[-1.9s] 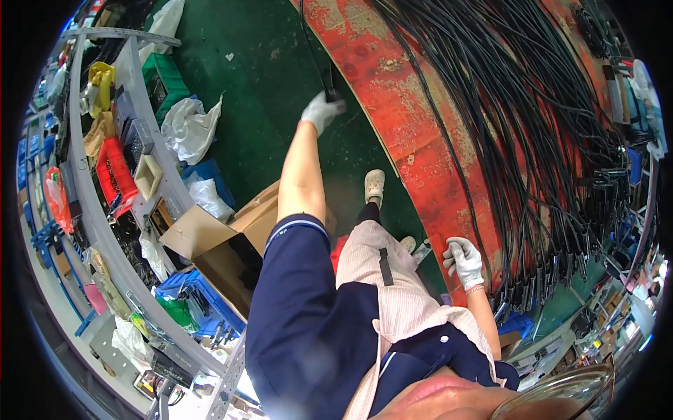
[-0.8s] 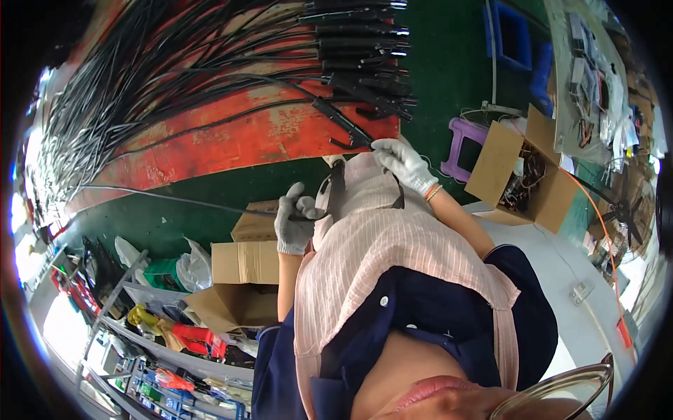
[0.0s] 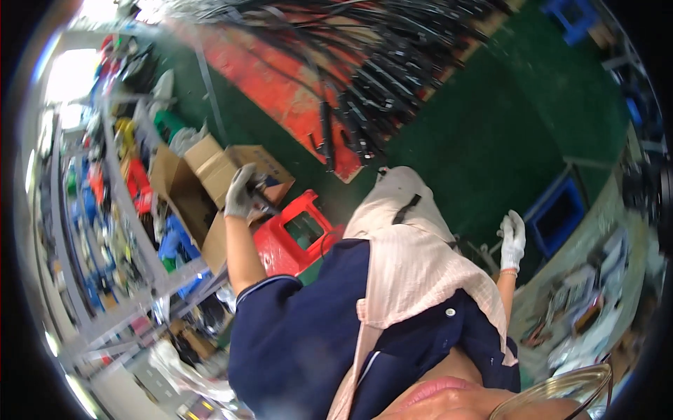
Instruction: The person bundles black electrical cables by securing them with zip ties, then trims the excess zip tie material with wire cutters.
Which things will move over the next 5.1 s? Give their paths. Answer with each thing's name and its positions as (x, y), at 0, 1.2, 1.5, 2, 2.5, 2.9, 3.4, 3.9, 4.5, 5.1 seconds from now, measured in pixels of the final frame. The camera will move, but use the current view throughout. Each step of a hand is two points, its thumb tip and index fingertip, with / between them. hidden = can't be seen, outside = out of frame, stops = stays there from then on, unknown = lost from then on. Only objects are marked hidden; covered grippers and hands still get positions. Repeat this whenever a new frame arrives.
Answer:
black cable with clamp handle: (233, 163) (402, 124) (471, 237) (519, 251) (505, 203) (545, 336) (562, 268) (591, 323) (606, 306) (585, 319)
left hand: (252, 166)/(256, 164) (480, 191)/(473, 187) (489, 261)/(486, 219) (539, 249)/(524, 243) (525, 266)/(508, 269) (572, 349)/(582, 321) (562, 331)/(549, 327) (570, 315)/(555, 307) (636, 329)/(636, 304) (559, 350)/(555, 333)
right hand: (507, 220)/(511, 212) (436, 145)/(428, 150) (407, 185)/(404, 197) (518, 228)/(508, 233) (568, 274)/(558, 283) (484, 293)/(476, 314) (502, 131)/(495, 147) (587, 334)/(581, 347) (388, 223)/(384, 252) (595, 199)/(598, 228)

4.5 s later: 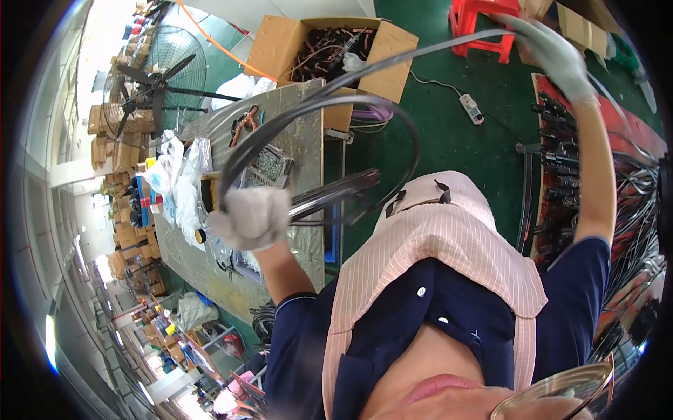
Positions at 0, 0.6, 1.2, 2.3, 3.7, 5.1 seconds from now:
black cable with clamp handle: (321, 157) (336, 116) (365, 167) (350, 200) (469, 161) (311, 337)
left hand: (206, 218)/(241, 231) (284, 90)/(310, 96) (246, 230)/(282, 225) (221, 247)/(233, 243) (437, 168)/(440, 182) (324, 342)/(324, 331)
right hand: (549, 57)/(536, 35) (481, 207)/(471, 183) (487, 32)/(461, 10) (589, 102)/(586, 81) (517, 87)/(508, 66) (318, 330)/(308, 331)

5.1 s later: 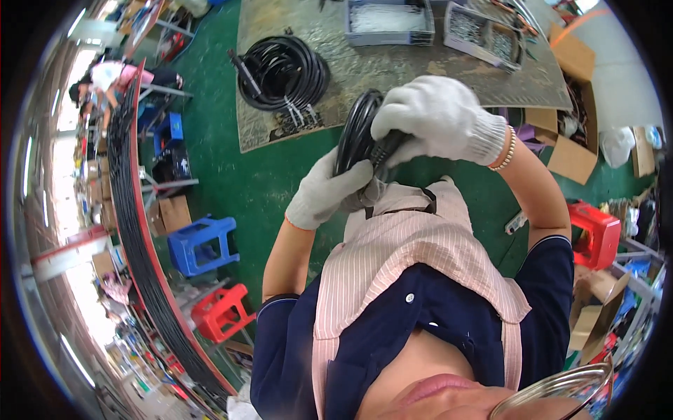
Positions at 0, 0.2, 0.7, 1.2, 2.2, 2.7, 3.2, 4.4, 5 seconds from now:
black cable with clamp handle: (365, 142) (354, 150) (350, 101) (361, 94) (357, 154) (326, 166) (317, 204) (305, 205) (310, 196)
white zip tie: hidden hidden hidden hidden hidden (331, 146) (309, 234) (300, 218) (302, 210)
left hand: (371, 168)/(376, 158) (362, 171)/(364, 155) (385, 119)/(369, 106) (372, 115)/(358, 106) (359, 166)/(346, 181) (322, 176)/(312, 184) (341, 213)/(298, 235) (337, 209)/(295, 212) (341, 209)/(293, 209)
right hand: (396, 153)/(384, 136) (389, 140)/(361, 120) (383, 126)/(372, 110) (364, 74)/(347, 64) (408, 21)/(408, 20) (352, 128)/(348, 132) (334, 209)/(336, 214) (317, 201)/(315, 207) (324, 196)/(315, 200)

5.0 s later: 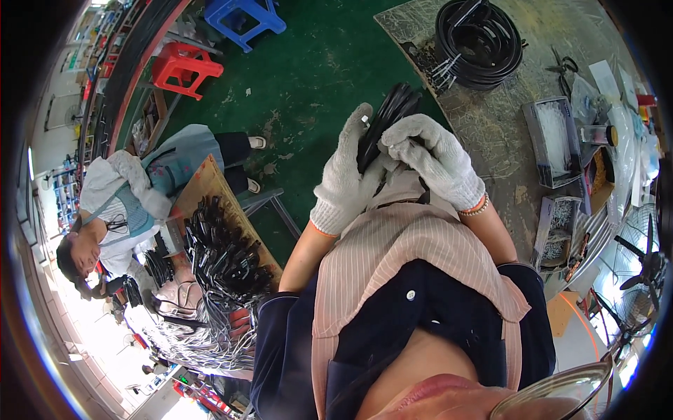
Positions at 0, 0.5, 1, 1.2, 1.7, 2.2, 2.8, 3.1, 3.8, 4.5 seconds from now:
black cable with clamp handle: (387, 126) (392, 133) (398, 125) (387, 136) (346, 160) (344, 154) (482, 11) (470, 36) (483, 32) (477, 30)
white zip tie: (368, 123) (384, 137) (389, 136) (378, 139) (359, 145) (346, 150) (444, 46) (449, 65) (458, 58) (441, 64)
left hand: (382, 159)/(361, 110) (388, 166)/(372, 117) (388, 166)/(391, 130) (374, 174)/(365, 132) (350, 151)/(311, 115) (343, 160)/(336, 138) (447, 53)/(427, 29) (447, 69)/(434, 61) (440, 46)/(437, 19) (442, 14)/outside
right hand: (398, 148)/(389, 138) (407, 151)/(406, 126) (410, 144)/(405, 117) (385, 153)/(372, 147) (341, 138)/(334, 137) (362, 162)/(360, 155) (526, 32)/(547, 28) (493, 43)/(527, 43) (550, 54)/(535, 40) (523, 55)/(538, 67)

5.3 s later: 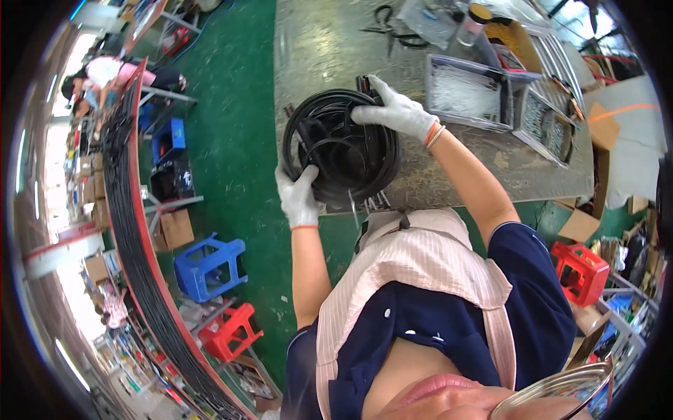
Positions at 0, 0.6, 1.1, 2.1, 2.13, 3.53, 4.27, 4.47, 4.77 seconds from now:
black cable with clamp handle: (341, 144) (342, 140) (343, 144) hidden hidden hidden hidden (527, 296) (527, 296)
white zip tie: (353, 206) (346, 205) (331, 205) hidden hidden hidden hidden hidden hidden
black cable with clamp handle: hidden hidden hidden (490, 372) (490, 370) (600, 322) (593, 281) (578, 294) (592, 328)
left hand: (312, 169)/(290, 154) (316, 139)/(283, 96) (322, 135)/(301, 92) (536, 244)/(552, 235) (539, 245)/(556, 237) (595, 317)/(595, 311) (611, 152)/(603, 153) (590, 234)/(590, 228) (586, 296)/(579, 301)
right hand: (361, 110)/(372, 78) (348, 120)/(348, 81) (344, 119)/(353, 76) (489, 380)/(494, 378) (488, 376)/(492, 375) (614, 328)/(616, 329) (529, 373)/(534, 368) (532, 369)/(537, 365) (591, 371)/(598, 368)

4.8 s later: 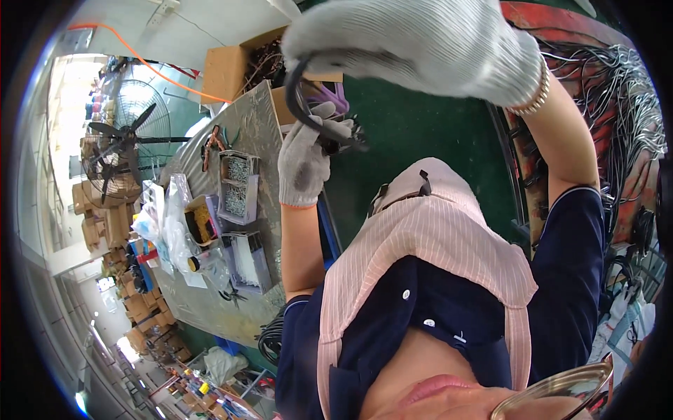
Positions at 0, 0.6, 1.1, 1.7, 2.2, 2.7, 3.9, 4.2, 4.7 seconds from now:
black cable with clamp handle: (310, 110) (324, 126) (362, 128) (350, 135) (337, 134) (314, 201) (274, 206) (292, 133) (405, 84)
left hand: (309, 116)/(331, 109) (321, 111)/(332, 104) (298, 135)/(351, 119) (313, 122)/(366, 146) (268, 145)/(337, 157) (226, 246)/(248, 262) (183, 274)/(203, 270) (235, 156)/(271, 170) (382, 95)/(388, 98)
right hand: (347, 58)/(323, 38) (355, 96)/(335, 76) (344, 54)/(329, 42) (362, 55)/(342, 45) (329, 50)/(309, 41) (565, 63)/(552, 53) (544, 25)/(537, 13) (503, 105)/(496, 96) (439, 95)/(429, 80)

